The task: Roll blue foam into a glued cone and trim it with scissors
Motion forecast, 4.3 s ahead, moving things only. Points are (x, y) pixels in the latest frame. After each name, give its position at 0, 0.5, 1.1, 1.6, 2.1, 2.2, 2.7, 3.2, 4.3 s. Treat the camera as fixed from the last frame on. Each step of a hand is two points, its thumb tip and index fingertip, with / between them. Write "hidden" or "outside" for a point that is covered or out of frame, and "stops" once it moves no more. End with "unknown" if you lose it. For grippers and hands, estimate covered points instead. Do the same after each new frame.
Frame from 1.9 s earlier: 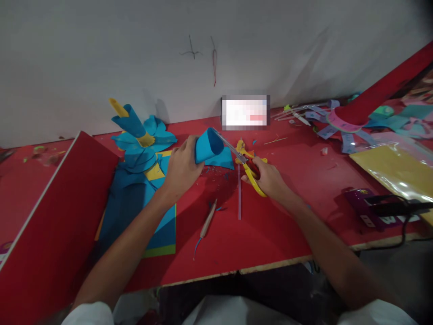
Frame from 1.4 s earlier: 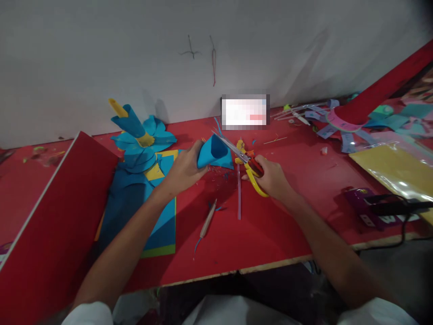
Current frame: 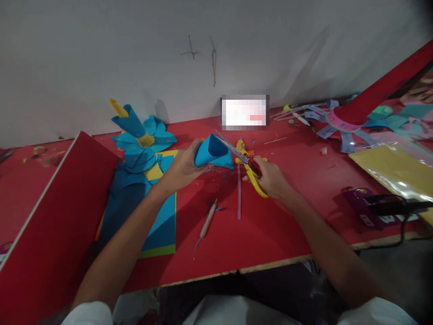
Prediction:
blue foam cone: (207, 151) (206, 151) (203, 149) (206, 165) (211, 151) (209, 147) (208, 144) (208, 151) (198, 147)
left hand: (213, 165)/(207, 151) (214, 167)/(208, 152) (211, 164)/(205, 150) (197, 173)/(211, 150) (204, 165)/(206, 137) (210, 161)/(203, 129) (203, 158)/(202, 126) (209, 166)/(211, 134) (210, 147)/(201, 137)
right hand: (243, 174)/(249, 169) (243, 172)/(252, 172) (241, 172)/(255, 171) (242, 169)/(257, 170) (244, 174)/(247, 166) (243, 173)/(246, 167) (241, 175)/(249, 173) (241, 175)/(250, 173) (242, 168)/(263, 173)

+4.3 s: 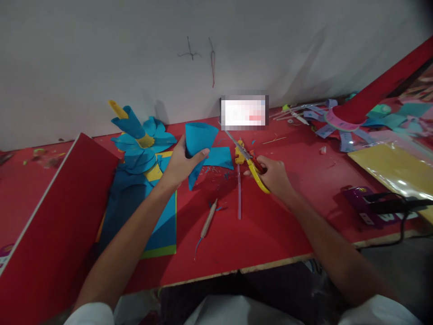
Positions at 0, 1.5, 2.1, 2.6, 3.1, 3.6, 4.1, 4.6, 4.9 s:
blue foam cone: (198, 147) (208, 159) (205, 152) (206, 153) (206, 154) (205, 152) (196, 146) (203, 148) (207, 154)
left hand: (209, 148)/(200, 138) (218, 175)/(216, 148) (219, 169)/(211, 145) (217, 171)/(211, 148) (217, 170)/(211, 150) (216, 167)/(208, 148) (212, 153)/(200, 140) (214, 164)/(205, 139) (218, 171)/(211, 148)
right hand: (242, 168)/(263, 172) (241, 177)/(251, 173) (243, 172)/(256, 171) (241, 176)/(250, 172) (242, 174)/(256, 172) (245, 167)/(269, 169) (244, 167)/(267, 170) (244, 173)/(250, 163) (240, 174)/(253, 169)

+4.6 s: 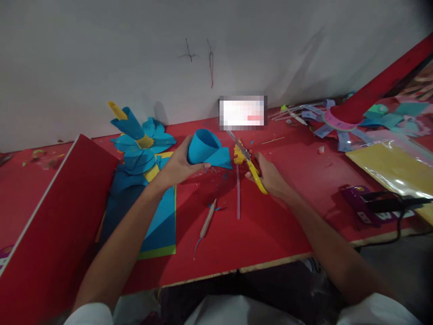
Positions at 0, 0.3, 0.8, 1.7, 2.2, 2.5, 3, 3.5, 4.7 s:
scissors with yellow and red handles: (248, 158) (245, 161) (246, 162) (248, 158) (244, 162) (243, 163) (247, 160) (243, 165) (247, 160)
left hand: (213, 164)/(204, 140) (216, 171)/(210, 148) (217, 171)/(211, 150) (214, 160)/(202, 141) (212, 163)/(203, 142) (214, 165)/(206, 143) (212, 162)/(204, 140) (208, 168)/(206, 142) (210, 161)/(203, 132)
right hand: (243, 173)/(248, 163) (238, 174)/(251, 169) (238, 174)/(255, 173) (242, 169)/(261, 171) (242, 174)/(250, 169) (241, 175)/(249, 169) (243, 172)/(254, 170) (242, 176)/(247, 168) (242, 176)/(250, 167)

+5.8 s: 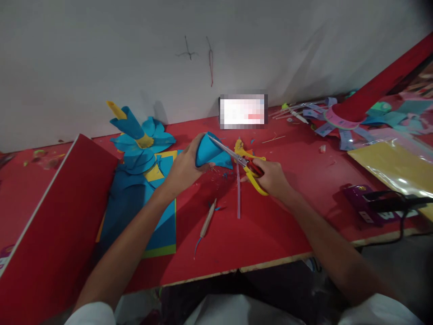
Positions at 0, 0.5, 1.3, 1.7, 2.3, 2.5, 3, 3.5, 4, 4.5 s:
blue foam cone: (206, 151) (203, 147) (203, 147) (204, 149) (197, 148) (198, 147) (202, 152) (203, 154) stops
scissors with yellow and red handles: (244, 162) (244, 164) (242, 165) (244, 165) (256, 152) (253, 155) (244, 163) stops
left hand: (213, 163)/(203, 133) (212, 160)/(201, 147) (212, 159)/(201, 143) (211, 161)/(202, 145) (213, 155)/(201, 147) (213, 157)/(202, 144) (215, 168)/(207, 145) (216, 171)/(211, 151) (218, 175)/(214, 155) (216, 174)/(212, 162)
right hand: (240, 173)/(257, 174) (241, 177)/(246, 170) (242, 174)/(249, 168) (241, 173)/(253, 175) (246, 163)/(262, 169) (244, 165)/(265, 169) (240, 174)/(251, 171) stops

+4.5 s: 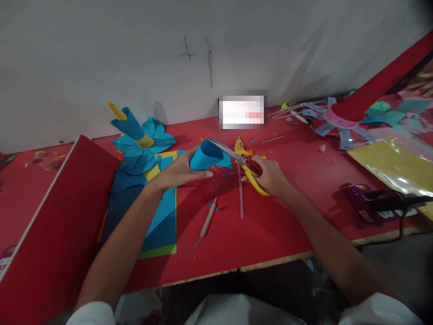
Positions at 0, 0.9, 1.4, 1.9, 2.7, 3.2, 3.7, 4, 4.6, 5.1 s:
blue foam cone: (202, 156) (200, 155) (201, 155) (202, 157) (203, 157) (203, 158) (201, 170) (200, 175) (199, 179) (199, 180)
scissors with yellow and red handles: (243, 162) (242, 164) (242, 163) (242, 162) (242, 164) (244, 163) (241, 167) (240, 169) stops
left hand: (216, 174)/(212, 162) (213, 172)/(209, 155) (216, 171)/(212, 152) (215, 173)/(211, 161) (216, 177)/(209, 166) (217, 177)/(214, 161) (206, 194)/(202, 179) (202, 200)/(202, 188) (197, 208)/(198, 194) (197, 210)/(197, 197)

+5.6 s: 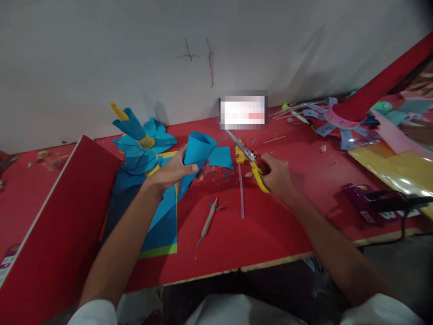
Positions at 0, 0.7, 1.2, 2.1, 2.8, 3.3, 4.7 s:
blue foam cone: (195, 154) (202, 149) (205, 153) (204, 154) (174, 128) (187, 115) (192, 124)
scissors with yellow and red handles: (252, 159) (248, 158) (243, 163) (249, 159) (248, 158) (248, 156) (192, 165)
left hand: (201, 169)/(207, 159) (216, 164)/(206, 142) (219, 170)/(209, 138) (216, 173)/(210, 142) (194, 130)/(206, 126) (208, 140)/(217, 134) (176, 182)/(180, 191)
right hand: (244, 168)/(263, 171) (242, 172)/(248, 164) (240, 174)/(249, 171) (243, 169)/(260, 171) (242, 166)/(260, 170) (242, 165)/(260, 169) (201, 175)/(203, 170)

